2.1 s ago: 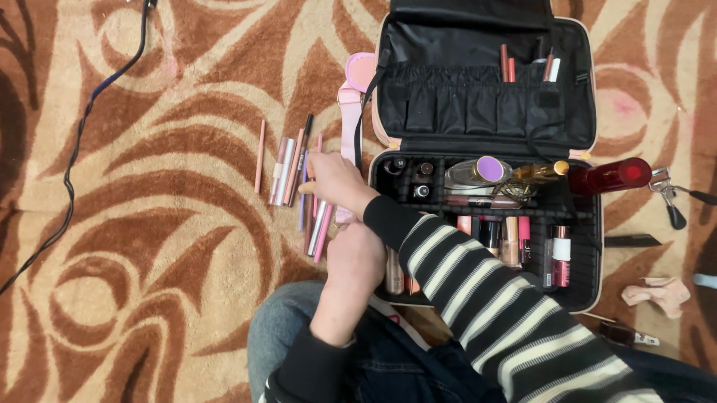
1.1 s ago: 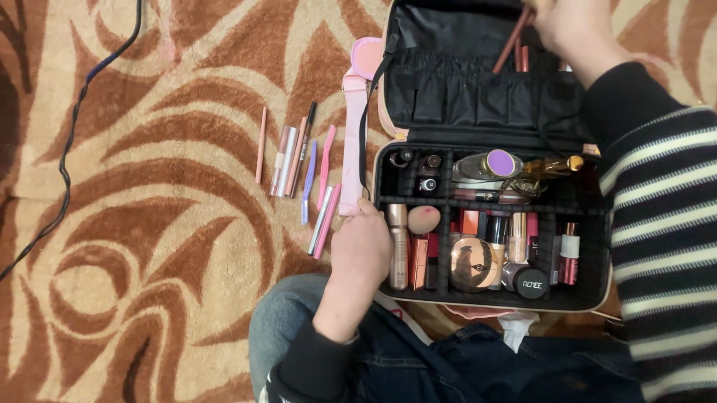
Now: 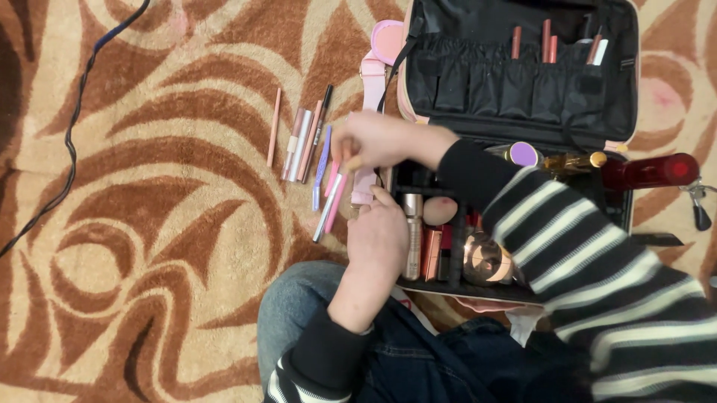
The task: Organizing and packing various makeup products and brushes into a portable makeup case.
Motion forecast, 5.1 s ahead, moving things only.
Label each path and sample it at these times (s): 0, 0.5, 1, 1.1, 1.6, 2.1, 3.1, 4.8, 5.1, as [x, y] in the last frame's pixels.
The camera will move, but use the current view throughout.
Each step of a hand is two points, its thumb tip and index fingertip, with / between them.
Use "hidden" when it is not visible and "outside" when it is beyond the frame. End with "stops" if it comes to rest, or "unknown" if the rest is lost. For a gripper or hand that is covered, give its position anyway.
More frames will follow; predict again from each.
bright pink makeup pencil: [335, 201] [432, 122] [515, 54] [530, 41] stops
slim white and silver pen: [327, 208] [327, 208] [327, 208] [327, 208] [327, 208] [329, 215] [503, 24] [492, 41] [492, 41]
pink eyebrow razor: [333, 177] [333, 177] [333, 177] [333, 177] [333, 177] [333, 177] [333, 177] [483, 12] [481, 21]
left hand: [386, 213]/[372, 188] [389, 214]/[373, 190] [385, 223]/[371, 186] [386, 221]/[372, 185] [386, 221]/[373, 185] [398, 223]/[392, 221] [387, 218]/[374, 183] [392, 216]/[377, 181] [395, 213]/[377, 181]

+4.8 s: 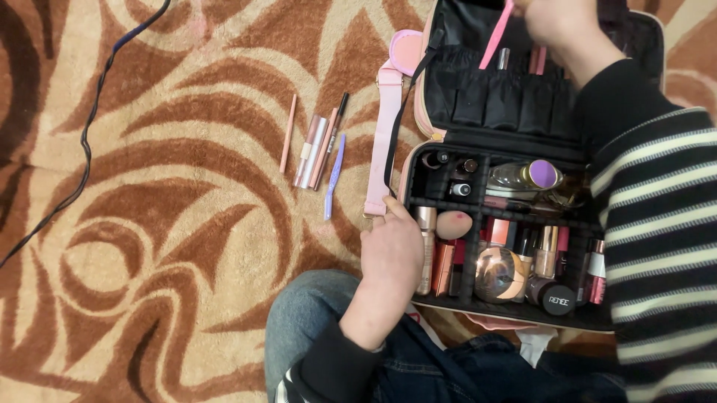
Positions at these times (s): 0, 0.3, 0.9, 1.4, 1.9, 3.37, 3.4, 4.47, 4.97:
pink eyebrow razor: [496, 34] [494, 42] [489, 56] stops
purple eyebrow razor: [335, 177] [335, 177] [417, 101] [485, 38] hidden [479, 53] stops
brown pencil with black cap: [332, 141] [332, 141] [332, 141] [332, 141] [332, 141] [530, 36] [534, 34] [503, 57] [503, 57]
silver makeup tube: [314, 152] [314, 152] [314, 152] [314, 152] [314, 152] [314, 152] [314, 152] [321, 138] [394, 82]
left hand: [398, 232]/[383, 196] [400, 229]/[383, 196] [403, 228]/[391, 207] [403, 229]/[384, 196] [404, 225]/[384, 195] [402, 228]/[382, 201] [401, 230]/[382, 200] [410, 225]/[384, 195] [426, 232]/[387, 201]
right hand: outside/[509, 6] [479, 35]/[468, 31] [323, 153]/[314, 152] [503, 1]/[495, 8] [450, 46]/[456, 38] unknown

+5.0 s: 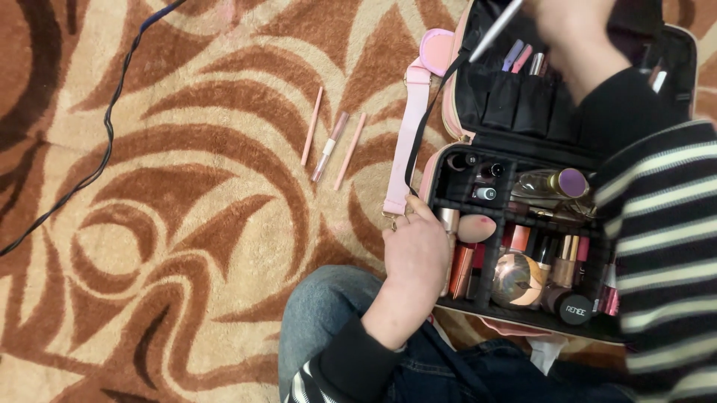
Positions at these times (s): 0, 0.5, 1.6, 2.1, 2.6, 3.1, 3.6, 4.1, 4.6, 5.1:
silver makeup tube: [425, 81] [490, 36] [497, 43] [489, 49] [480, 55] stops
double-ended pink lip gloss: [329, 148] [329, 148] [329, 148] [329, 148] [416, 85] [500, 25] [504, 30] [518, 34] stops
left hand: [446, 233]/[409, 200] [436, 229]/[408, 194] [436, 228]/[409, 194] [432, 227]/[409, 194] [444, 230]/[409, 195] [434, 229]/[408, 195] [450, 233]/[410, 195] [429, 229]/[407, 195] stops

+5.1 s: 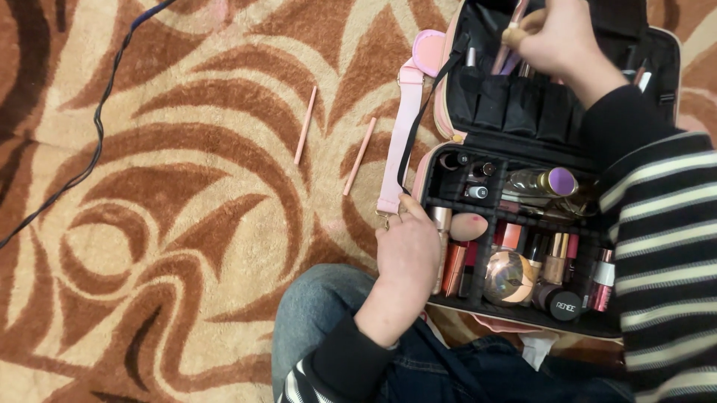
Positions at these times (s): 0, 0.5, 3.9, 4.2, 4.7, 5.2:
double-ended pink lip gloss: [509, 39] hidden [501, 55] stops
peach makeup pencil: [360, 156] [360, 156] hidden [569, 60] stops
peach makeup pencil: [306, 125] [306, 125] hidden [599, 50] [600, 58] [601, 67]
right hand: [506, 34]/[514, 24] [494, 45]/[498, 37] unknown

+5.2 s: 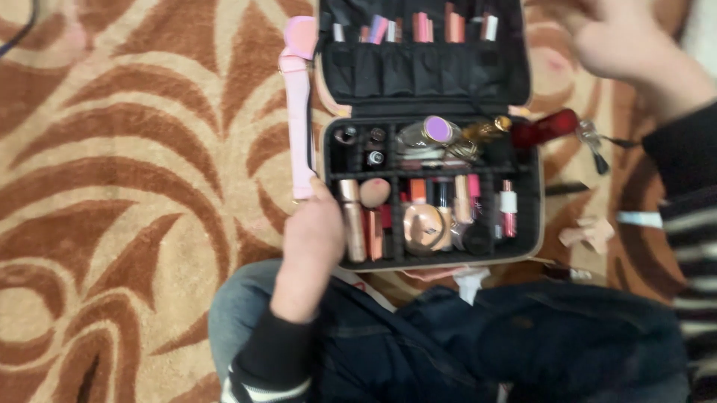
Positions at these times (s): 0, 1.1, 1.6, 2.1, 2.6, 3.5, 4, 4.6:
eyelash curler: [593, 143] [593, 143] [593, 143] [463, 217] [429, 210] [430, 201] stops
light blue cream tube: [640, 218] [640, 218] [640, 218] [640, 218] [640, 218] [640, 218] [640, 218] [570, 226]
small thin beige stick: [542, 260] [541, 200] hidden hidden hidden hidden hidden hidden
right hand: [564, 27]/[545, 20] [534, 216]/[538, 216] [603, 150]/[599, 141] [481, 218]/[491, 214] [441, 215]/[447, 220] [568, 200]/[569, 185] [577, 207]/[578, 201] [564, 215]/[574, 214]

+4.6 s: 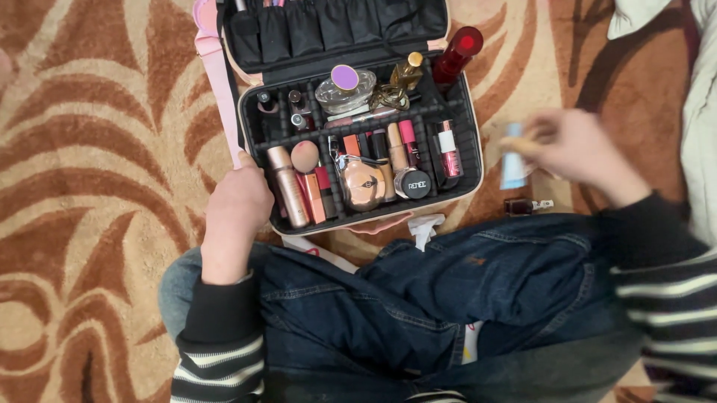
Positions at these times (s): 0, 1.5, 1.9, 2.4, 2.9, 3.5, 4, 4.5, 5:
light blue cream tube: [513, 157] [451, 136] stops
dark nail polish bottle with silver cap: [527, 206] [527, 206] [515, 192] [320, 102] [266, 108] [273, 114] stops
tall red bottle: [457, 56] [457, 56] [457, 56] [457, 56] [457, 56] [457, 56] [457, 56] [464, 32] [474, 23]
pink makeup case with black lining: [347, 74] [347, 74] [347, 74] [347, 74] [347, 74] [340, 55] stops
left hand: [256, 177]/[239, 154] [262, 151]/[255, 158] [263, 149]/[256, 155] [265, 144]/[260, 146] [263, 155]/[258, 140] [264, 153]/[258, 145] [263, 155]/[248, 134] [311, 131]/[276, 88] [452, 120]/[434, 81]
right hand: [501, 146]/[514, 143] [516, 189]/[516, 178] [518, 209]/[525, 193] [333, 117]/[344, 83] [277, 123]/[278, 127] [432, 54]/outside [442, 50]/outside [435, 44]/[454, 14] [458, 13]/[461, 7]

